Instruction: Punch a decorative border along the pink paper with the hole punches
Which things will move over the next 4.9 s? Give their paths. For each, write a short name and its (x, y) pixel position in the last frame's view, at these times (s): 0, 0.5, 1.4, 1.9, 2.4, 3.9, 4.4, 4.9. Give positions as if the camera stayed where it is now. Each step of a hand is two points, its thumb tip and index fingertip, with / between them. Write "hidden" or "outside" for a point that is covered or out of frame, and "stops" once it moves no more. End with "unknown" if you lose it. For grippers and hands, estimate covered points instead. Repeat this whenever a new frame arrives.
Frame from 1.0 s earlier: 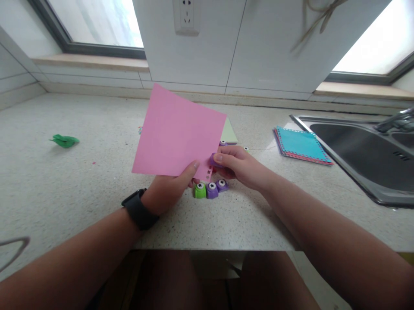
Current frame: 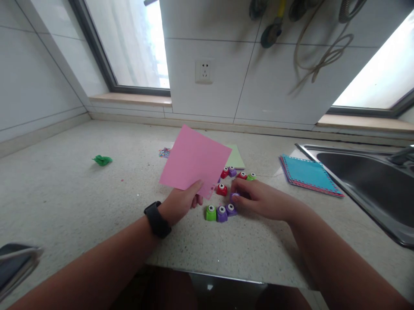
pink paper sheet: (196, 161) (200, 163) (208, 166) (211, 158) (219, 154) (180, 156) (185, 158) (190, 160)
purple hole punch: (235, 198) (229, 200) (223, 204) stops
green hole punch: (251, 177) (251, 177) (251, 177) (251, 177) (251, 177) (251, 177) (249, 177) (258, 157)
left hand: (203, 180)/(203, 198) (204, 180)/(202, 199) (211, 189)/(203, 201) (214, 190)/(215, 193) (214, 188)/(211, 197) (197, 172)/(188, 188) (199, 176)/(190, 195) (203, 179)/(193, 199)
right hand: (234, 198)/(236, 199) (228, 195)/(228, 201) (229, 178)/(231, 189) (228, 173)/(232, 189) (236, 168)/(241, 184) (235, 213)/(221, 196) (250, 175)/(249, 179) (261, 158)/(256, 152)

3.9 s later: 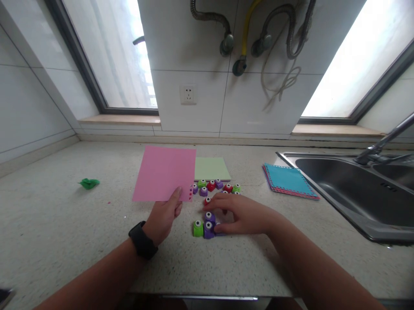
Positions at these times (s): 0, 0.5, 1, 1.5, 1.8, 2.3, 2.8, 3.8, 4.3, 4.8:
pink paper sheet: (166, 174) (170, 176) (175, 177) (178, 181) (177, 185) (181, 186) (185, 188) (186, 184) stops
green hole punch: (236, 189) (234, 188) (238, 169) (234, 171) (236, 173) (232, 177) (224, 183) (211, 196) (208, 199) (208, 200)
left hand: (182, 187)/(174, 205) (184, 191)/(177, 211) (187, 194)/(179, 216) (191, 200)/(183, 220) (191, 204)/(183, 221) unknown
right hand: (218, 225)/(205, 209) (234, 186)/(235, 189) (239, 170)/(235, 164) (232, 181)/(235, 164) (233, 185)/(239, 169) (230, 187)/(233, 174) (223, 188)/(220, 184) (209, 196)/(214, 205) (205, 199)/(212, 208) (205, 199)/(212, 209)

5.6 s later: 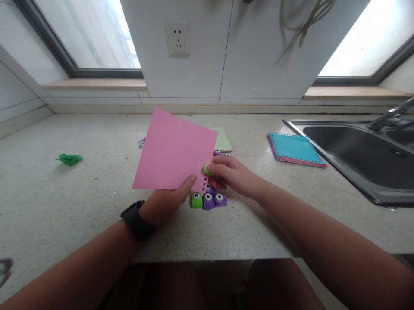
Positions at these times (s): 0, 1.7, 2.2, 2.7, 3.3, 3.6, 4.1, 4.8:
green hole punch: (208, 169) (206, 170) (206, 169) (205, 169) (226, 156) (224, 165) (229, 190) (227, 197)
right hand: (204, 167)/(212, 178) (202, 167)/(209, 178) (202, 167)/(209, 178) (201, 168)/(208, 178) (223, 149)/(226, 164) (222, 164)/(223, 173) (228, 194)/(231, 193) (226, 178)/(231, 182)

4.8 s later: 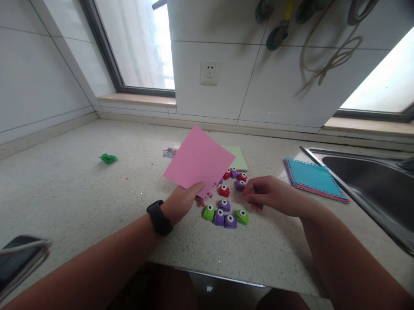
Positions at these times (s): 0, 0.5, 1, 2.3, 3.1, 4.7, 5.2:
purple hole punch: (234, 172) (234, 172) (234, 172) (249, 161) (251, 160) (242, 175) (235, 178)
left hand: (206, 183)/(206, 193) (205, 182)/(207, 192) (204, 182)/(206, 190) (209, 182)/(204, 199) (208, 182)/(203, 201) (213, 189)/(206, 199) (212, 191)/(209, 183)
right hand: (243, 198)/(247, 202) (254, 172)/(250, 170) (239, 173)/(234, 168) (253, 159)/(255, 158) (249, 164)/(247, 158) (238, 176)/(234, 180) (232, 177)/(233, 186)

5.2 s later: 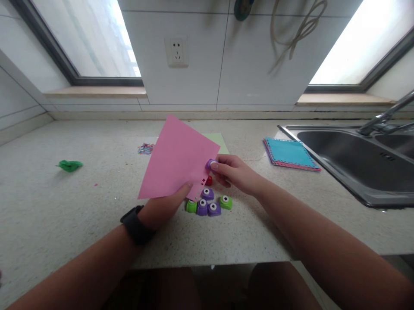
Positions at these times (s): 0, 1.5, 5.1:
purple hole punch: (211, 164) (204, 174) (203, 176)
right hand: (208, 164)/(212, 174) (199, 173)/(205, 181) (199, 173)/(206, 181)

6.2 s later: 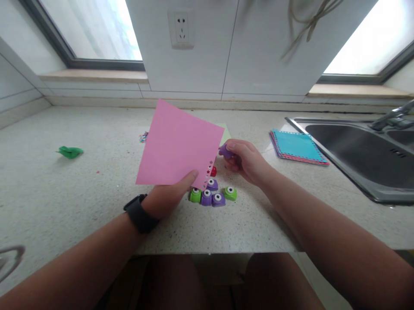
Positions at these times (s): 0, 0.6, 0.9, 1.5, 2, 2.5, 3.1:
purple hole punch: (225, 152) (231, 151) (231, 158) (239, 171) (244, 191) stops
left hand: (197, 172)/(192, 179) (197, 172)/(195, 164) (197, 169)/(198, 166) (190, 164)/(187, 170) (190, 163)/(184, 172) (191, 163)/(183, 176) (191, 162)/(183, 173)
right hand: (224, 145)/(227, 156) (227, 152)/(227, 157) (228, 160)/(230, 159) (237, 176)/(241, 172) (238, 185)/(250, 191) (241, 202)/(233, 188) (241, 206)/(240, 196)

